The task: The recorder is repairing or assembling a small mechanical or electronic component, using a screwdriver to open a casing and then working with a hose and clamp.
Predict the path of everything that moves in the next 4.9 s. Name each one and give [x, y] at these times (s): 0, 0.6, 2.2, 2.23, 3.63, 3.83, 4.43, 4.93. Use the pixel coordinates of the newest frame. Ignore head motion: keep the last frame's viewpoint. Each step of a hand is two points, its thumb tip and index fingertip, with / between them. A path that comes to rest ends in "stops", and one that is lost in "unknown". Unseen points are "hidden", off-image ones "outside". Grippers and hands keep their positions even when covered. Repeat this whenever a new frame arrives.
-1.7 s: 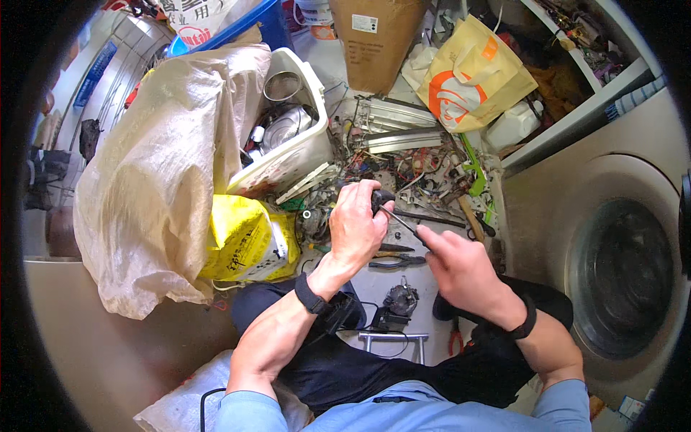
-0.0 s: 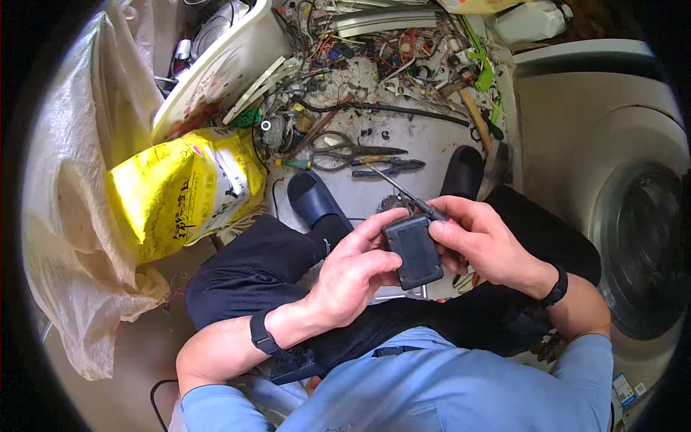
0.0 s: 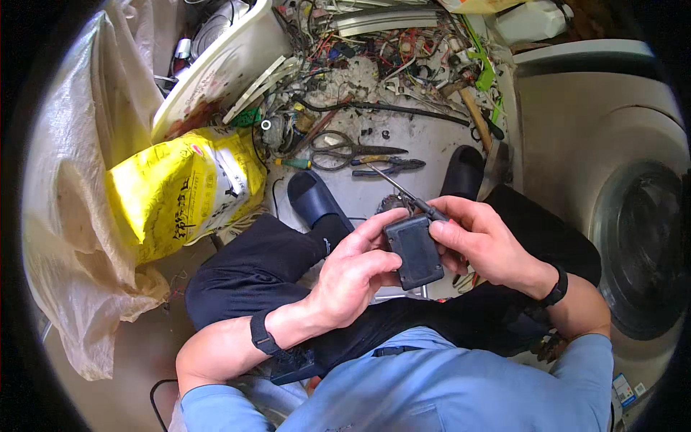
small black rectangular casing: [412, 252] [414, 251] [389, 228] [389, 227] [373, 196] [372, 185] [363, 139] [359, 133]
red and black handled screwdriver: [421, 204] [423, 205] [501, 219] [501, 218] [472, 248] [512, 257] [626, 310] [596, 317]
left hand: [395, 258]/[406, 215] [390, 254]/[403, 216] [408, 224]/[396, 191] [408, 223]/[396, 192] [399, 204]/[389, 185] [395, 191]/[383, 169] [379, 145]/[376, 118] [370, 138]/[370, 113]
right hand: [431, 226]/[417, 223] [430, 224]/[417, 225] [507, 242]/[521, 233] [506, 241]/[520, 233] [474, 291]/[464, 270] [468, 269]/[462, 251] [467, 204]/[439, 180] [446, 206]/[432, 160]

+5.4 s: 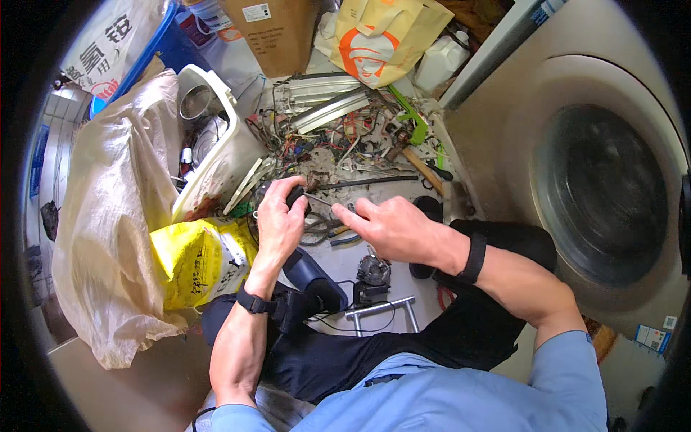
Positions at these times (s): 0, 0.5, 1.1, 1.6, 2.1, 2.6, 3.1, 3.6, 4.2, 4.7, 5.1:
small black rectangular casing: [295, 198] [292, 189] [283, 189] [283, 183] [290, 180] [301, 173] [302, 197] [317, 190] [310, 186] [280, 191] [279, 189]
red and black handled screwdriver: [343, 213] [340, 200] [332, 200] [332, 195] [332, 208] [404, 189] [373, 218] stops
long black-handled screwdriver: [437, 170] [437, 170] [437, 170] [437, 170] [437, 170] [437, 170] [437, 170] [448, 173] [420, 149] [353, 179] [360, 182]
left hand: [303, 198]/[301, 182] [299, 191]/[297, 175] [292, 190]/[291, 174] [291, 184]/[288, 167] [297, 182]/[293, 164] [299, 150]/[300, 144] [297, 183]/[298, 173] [319, 180]/[319, 168] [315, 176]/[309, 159] [285, 183]/[272, 164] [290, 176]/[276, 168]
right hand: [370, 231]/[341, 206] [352, 214]/[334, 196] [345, 217]/[327, 191] [346, 213]/[327, 191] [345, 223]/[329, 198] [407, 195]/[406, 190] [435, 180]/[437, 173] [449, 176]/[450, 172] [441, 153]/[439, 138] [389, 186]/[379, 166] [398, 197]/[385, 179]

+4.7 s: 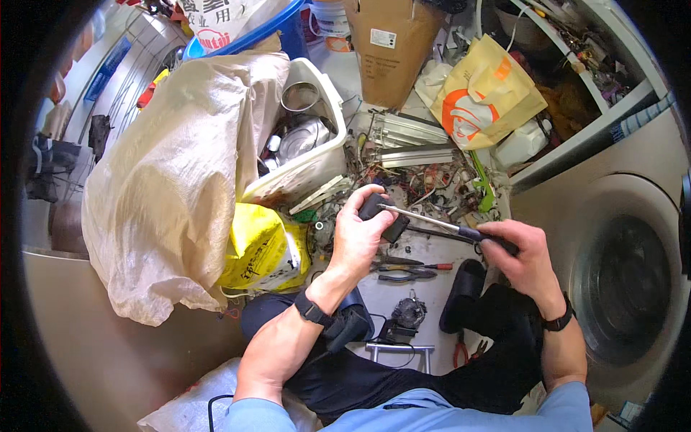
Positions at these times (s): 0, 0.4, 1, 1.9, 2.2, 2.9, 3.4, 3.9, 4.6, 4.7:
small black rectangular casing: [384, 217] [386, 216] [385, 216] [383, 207] [382, 206] [372, 201] [368, 197] [361, 204] [370, 204] [373, 203]
long black-handled screwdriver: [462, 231] [472, 228] [475, 236] [491, 249] [493, 249] [500, 264] [488, 273] [485, 273] [483, 276] [501, 293]
left hand: [393, 212]/[383, 190] [402, 208]/[387, 196] [401, 214]/[392, 201] [396, 209]/[390, 194] [390, 208]/[390, 193] [375, 205]/[380, 191] [373, 201]/[375, 187] [369, 208]/[367, 194] [374, 208]/[375, 196] [378, 209]/[379, 196]
right hand: [485, 246]/[483, 228] [488, 257]/[487, 240] [487, 265]/[486, 249] [473, 268]/[451, 253] [463, 278]/[454, 247] [449, 267]/[433, 245] [444, 249]/[434, 240] [441, 265]/[431, 243] [443, 251]/[435, 236] [439, 244]/[439, 229]

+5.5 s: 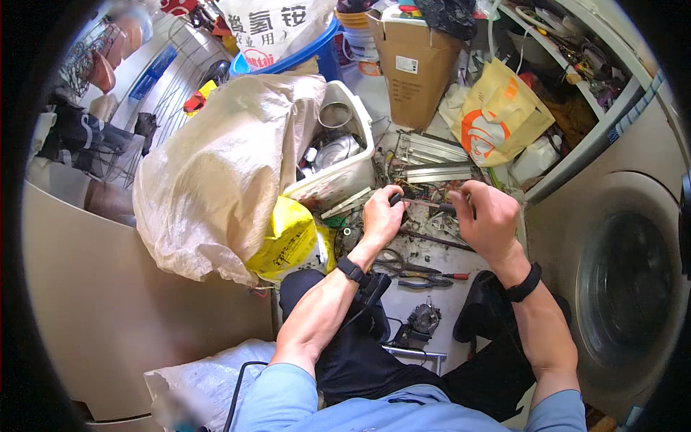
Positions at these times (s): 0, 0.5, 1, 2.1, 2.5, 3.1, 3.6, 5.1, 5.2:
small black rectangular casing: [396, 202] [392, 197] [386, 198] [449, 201] [470, 206] [469, 208] [462, 215] stops
long black-handled screwdriver: [446, 208] [441, 207] [454, 162] [444, 171] [468, 180] [465, 175] [458, 180] [466, 184] [466, 184]
small silver metal cylinder: [311, 154] [311, 154] [311, 154] hidden hidden [359, 129] [377, 161] hidden hidden
left hand: [404, 203]/[400, 194] [401, 198]/[396, 189] [388, 188]/[382, 179] [308, 145]/[313, 138] [313, 154]/[311, 156] [363, 129]/[375, 124] [374, 153]/[390, 149] [461, 242]/[457, 215] [459, 241]/[457, 216]
right hand: [452, 194]/[466, 194] [441, 201]/[464, 188] [464, 175]/[468, 162] [454, 200]/[444, 183] [476, 207]/[466, 190] [470, 206]/[464, 191] [462, 211]/[457, 195] [472, 201]/[464, 199] [473, 201]/[465, 199]

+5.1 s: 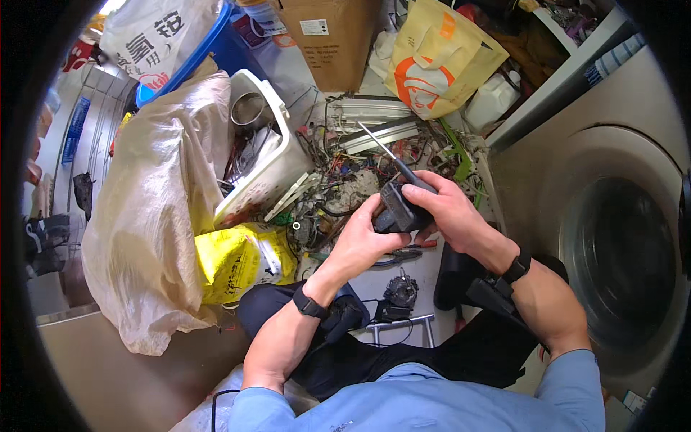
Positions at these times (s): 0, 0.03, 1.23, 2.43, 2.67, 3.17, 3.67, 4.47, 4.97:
small black rectangular casing: [404, 205] [404, 206] [409, 253] [407, 256] [401, 248] [404, 254] [409, 255] [405, 268] [397, 270]
long black-handled screwdriver: [399, 165] [399, 164] [404, 215] [394, 224] [389, 215] [397, 215] [405, 212] [404, 224] [417, 243]
left hand: [406, 238]/[398, 201] [403, 238]/[399, 202] [416, 279]/[405, 245] [400, 278]/[384, 253] [400, 276]/[388, 239] [413, 282]/[410, 236] [415, 282]/[416, 233] [415, 282]/[412, 249] [403, 270]/[399, 253]
right hand: [408, 189]/[402, 182] [410, 188]/[403, 181] [418, 238]/[417, 227] [409, 256]/[404, 238] [406, 252]/[400, 225] [416, 244]/[411, 218] [423, 239]/[421, 217] [418, 240]/[416, 227] [419, 255]/[413, 254]

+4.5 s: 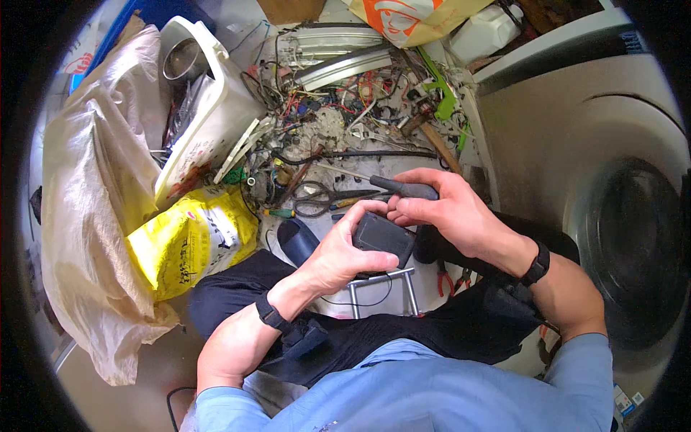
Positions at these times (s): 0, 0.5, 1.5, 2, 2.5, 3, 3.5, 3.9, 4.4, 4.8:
small black rectangular casing: [382, 240] [373, 243] [373, 251] [373, 252] [363, 236] [315, 152] [283, 123] [277, 143] [300, 172] [313, 179]
long black-handled screwdriver: [379, 181] [396, 194] [378, 187] [383, 179] [416, 166] [440, 221] [681, 179] [553, 212] [443, 198] [442, 193]
left hand: [397, 262]/[391, 212] [381, 244]/[373, 218] [383, 249]/[372, 233] [385, 249]/[374, 233] [371, 223]/[361, 216] [292, 128]/[315, 132] [265, 102]/[276, 103] [256, 112]/[274, 114] [295, 151]/[292, 148] [305, 160]/[299, 154]
right hand: [399, 206]/[394, 184] [401, 225]/[392, 220] [399, 234]/[391, 233] [404, 228]/[397, 210] [429, 195]/[434, 166] [425, 204]/[415, 173] unknown

